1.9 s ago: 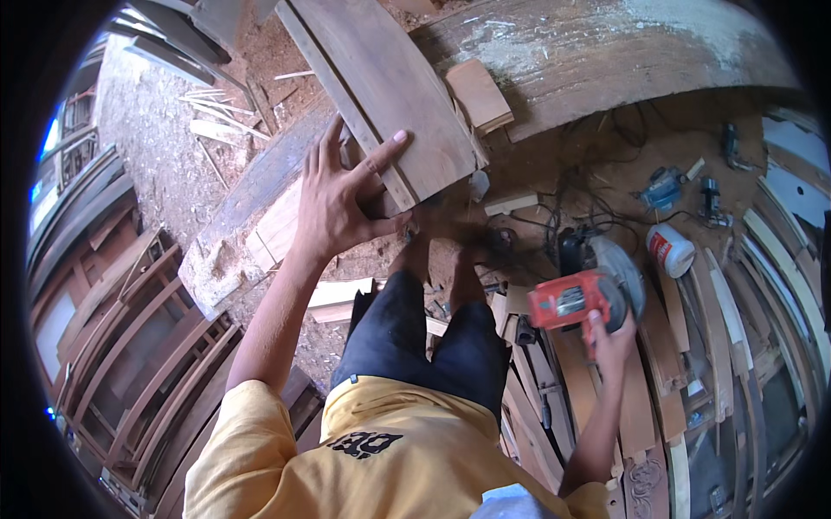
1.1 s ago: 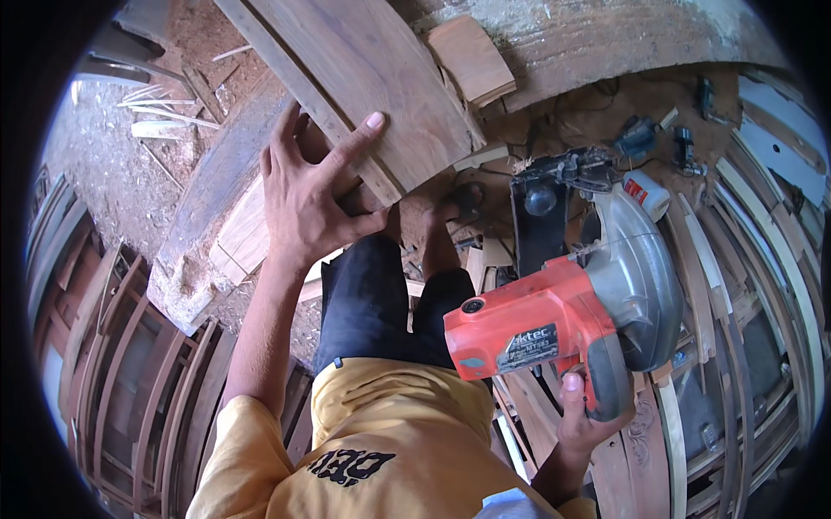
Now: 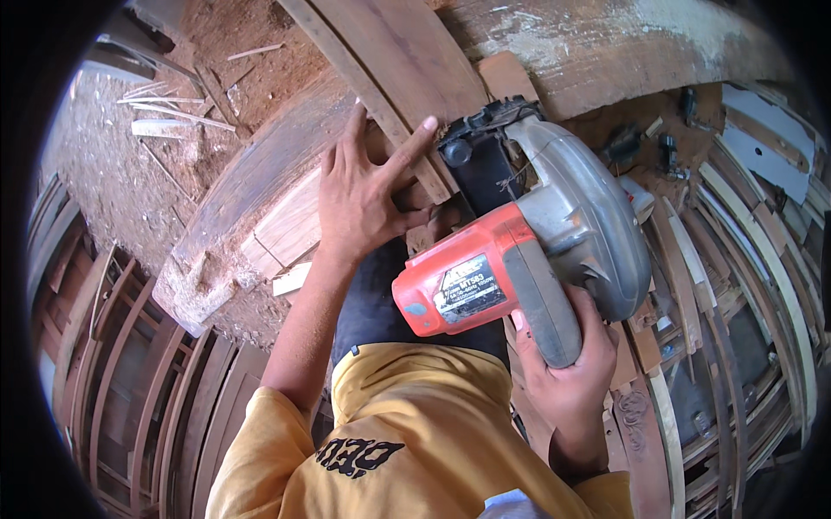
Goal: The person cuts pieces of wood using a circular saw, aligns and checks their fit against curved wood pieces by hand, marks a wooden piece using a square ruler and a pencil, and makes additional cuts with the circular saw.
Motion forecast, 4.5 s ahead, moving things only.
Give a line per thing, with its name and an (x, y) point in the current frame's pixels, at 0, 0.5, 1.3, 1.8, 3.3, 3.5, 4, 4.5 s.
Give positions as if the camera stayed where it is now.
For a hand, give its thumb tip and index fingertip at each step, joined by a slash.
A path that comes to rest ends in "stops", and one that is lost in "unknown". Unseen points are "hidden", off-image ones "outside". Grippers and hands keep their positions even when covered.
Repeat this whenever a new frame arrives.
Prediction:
red and grey circular saw: (532, 240) (524, 229) (497, 213) (495, 212) (488, 192) (481, 177) (467, 133) (431, 44)
wooden saw guide board with crosspiece: (396, 71) (396, 77) (362, 40) (387, 23) (353, 16) (348, 7) outside outside
stack of wooden planks with notched ends: (292, 223) (293, 223) (346, 178) (338, 178) (299, 207) (293, 211) hidden hidden
left hand: (414, 213)/(431, 123) (418, 206)/(371, 115) (366, 200)/(326, 137) (392, 268)/(380, 200) (366, 226)/(365, 192) (367, 209)/(356, 172) (368, 190)/(349, 145) (383, 199)/(372, 149)
right hand: (515, 320)/(541, 287) (511, 325)/(534, 271) (474, 333)/(484, 265) (434, 327)/(449, 264) (430, 292)/(432, 238) (430, 278)/(428, 235) (400, 230)/(409, 203) (334, 132)/(345, 85)

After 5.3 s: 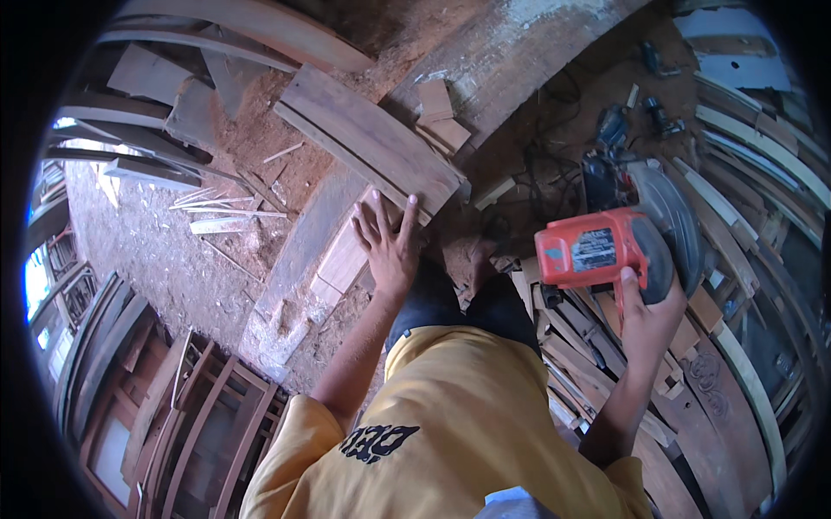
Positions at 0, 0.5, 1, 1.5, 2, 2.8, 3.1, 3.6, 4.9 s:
red and grey circular saw: (623, 240) (643, 279) (676, 316) (686, 332) (681, 316) (662, 322) (652, 330) (627, 321) (522, 241)
wooden saw guide board with crosspiece: (367, 140) (354, 174) (488, 63) (492, 46) (492, 46) (492, 46) (492, 46) (405, 88) (347, 147)
stack of wooden planks with notched ends: (357, 240) (357, 240) (357, 240) (357, 240) (357, 240) (364, 205) (354, 221) (354, 221) (332, 237)
small square wood offcut: (435, 100) (435, 100) (435, 100) (382, 98) hidden hidden hidden hidden hidden
left hand: (408, 231)/(411, 198) (373, 240)/(356, 217) (515, 135)/(516, 100) (417, 102)/(398, 91) (364, 145)/(341, 120) (357, 171)/(351, 165) (505, 148)/(496, 101) (430, 197)/(463, 155) (404, 223)/(389, 191)
right hand: (630, 269)/(644, 249) (650, 309)/(658, 289) (684, 336)/(694, 320) (694, 356)/(703, 344) (693, 337)/(701, 320) (673, 342)/(679, 324) (662, 352)/(670, 334) (638, 342)/(646, 325) (527, 300)/(536, 277)

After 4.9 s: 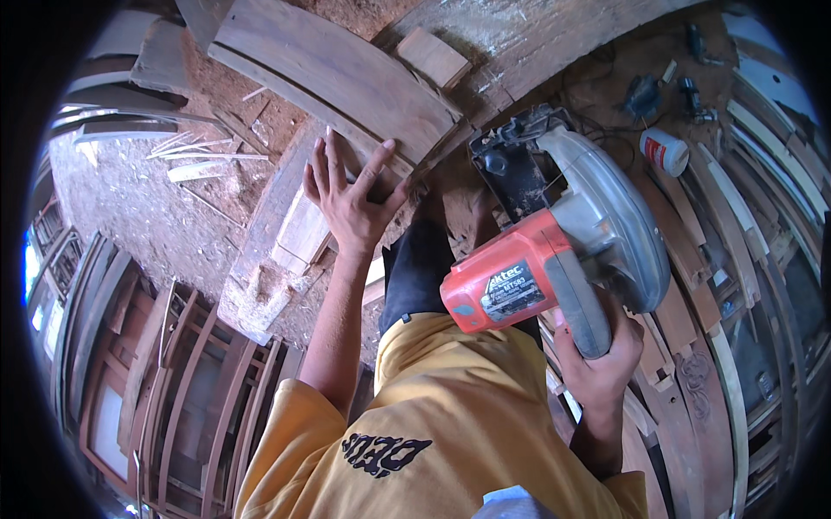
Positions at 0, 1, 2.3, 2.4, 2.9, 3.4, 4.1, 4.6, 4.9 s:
red and grey circular saw: (565, 240) (480, 202) (433, 161) (433, 162) (425, 149) (408, 134) (361, 101) (336, 62) (599, 191)
wooden saw guide board with crosspiece: (338, 84) (329, 87) (304, 51) (304, 49) (294, 44) (282, 44) (259, 43) (240, 28) (328, 74)
stack of wooden planks with notched ends: (312, 214) (295, 217) (320, 185) (320, 183) (314, 185) (299, 195) (297, 221) (296, 239) (324, 189)
left hand: (406, 181)/(390, 143) (403, 196)/(339, 139) (398, 235)/(374, 182) (397, 233)/(371, 180) (389, 224)/(357, 174) (381, 211)/(345, 167) (390, 197)/(347, 148) (399, 194)/(360, 141) (388, 197)/(346, 142)
right hand: (560, 317)/(575, 288) (477, 288)/(479, 232) (393, 262)/(388, 228) (392, 264)/(387, 228) (397, 254)/(380, 203) (370, 245)/(366, 203) (332, 209)/(322, 176) (277, 171)/(288, 117) (583, 275)/(605, 236)

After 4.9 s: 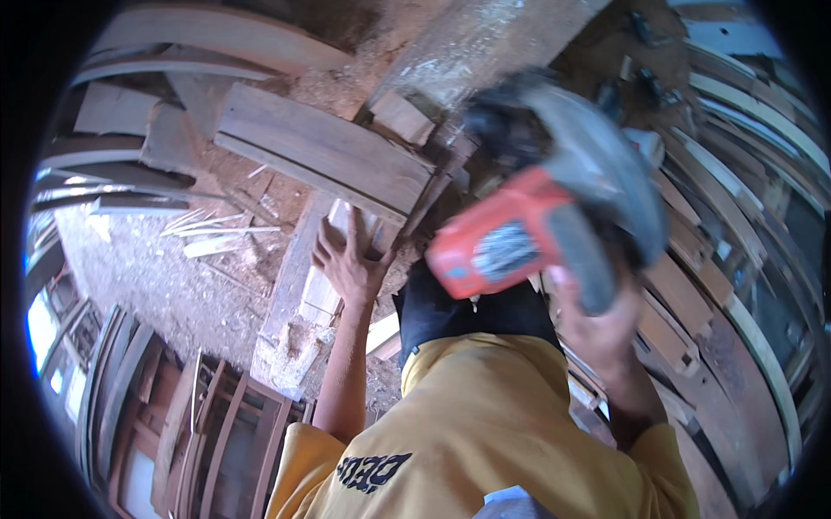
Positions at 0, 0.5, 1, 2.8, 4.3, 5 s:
red and grey circular saw: (552, 201) (586, 149) (555, 155) hidden hidden hidden
wooden saw guide board with crosspiece: (325, 149) (351, 163) (351, 163) (566, 5) (547, 25) (547, 25)
stack of wooden planks with notched ends: (338, 247) (331, 248) (336, 256) (333, 221) hidden (384, 8)
left hand: (393, 248)/(349, 205) (382, 257)/(329, 216) (382, 262)/(318, 223) (362, 236)/(324, 197) unknown
right hand: (555, 273)/(566, 236) (578, 154)/(578, 143) (539, 173)/(540, 172) (612, 56)/(600, 63) unknown

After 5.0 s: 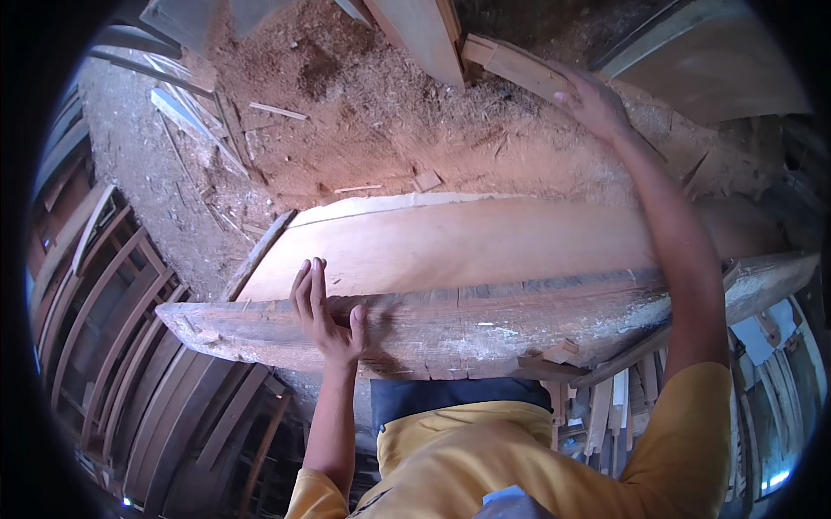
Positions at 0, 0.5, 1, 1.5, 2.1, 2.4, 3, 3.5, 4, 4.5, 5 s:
stack of wooden planks with notched ends: (552, 84) (537, 86) (522, 80) (518, 81) (513, 88) (513, 88) (502, 83) (514, 92) (206, 463) (247, 430) (276, 365)
left hand: (364, 301)/(316, 260) (365, 303)/(318, 262) (368, 307)/(323, 264) (379, 308)/(335, 263) (384, 312)/(339, 263) (389, 311)/(344, 264) (389, 308)/(341, 260) (383, 297)/(339, 253) (291, 416)/(253, 370) (303, 381)/(310, 366) (338, 358)/(340, 341)
right hand: (558, 92)/(554, 59) (553, 93)/(547, 61) (537, 81)/(528, 50) (530, 81)/(520, 51) (528, 79)/(523, 49) (539, 82)/(535, 52) (533, 70)/(525, 41) (600, 93)/(607, 42) outside/(81, 366) (275, 401)/(257, 385) (288, 344)/(284, 320)

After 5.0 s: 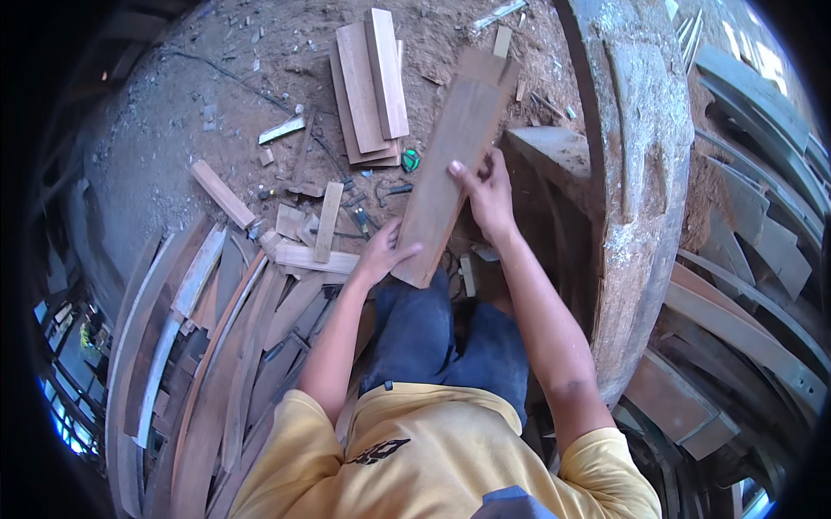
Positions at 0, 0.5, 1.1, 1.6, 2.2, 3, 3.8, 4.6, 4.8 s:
wooden saw guide board with crosspiece: (578, 424) (578, 424) (578, 424) (578, 424) (578, 424) (558, 470) (575, 430) (627, 357) (627, 357)
stack of wooden planks with notched ends: (454, 169) (501, 80) (490, 67) (490, 67) hidden hidden hidden hidden hidden
stack of plain wooden planks: (386, 75) (386, 75) (384, 75) (340, 87) (310, 125) (612, 359) (612, 346) (618, 343) (620, 339)
left hand: (419, 242)/(410, 218) (513, 102)/(485, 116) (398, 108)/(367, 104) (320, 132)/(319, 132) (270, 237)/(258, 211) (629, 349)/(645, 349) (589, 332)/(635, 339) (568, 350)/(606, 360) (569, 352)/(604, 357)
right hand: (453, 165)/(474, 145) (540, 294)/(549, 291) (519, 324)/(526, 320) (487, 311)/(491, 300) (537, 434)/(528, 413) (495, 465)/(498, 453) (509, 425)/(509, 414) (588, 381)/(579, 365) (586, 382)/(575, 367)

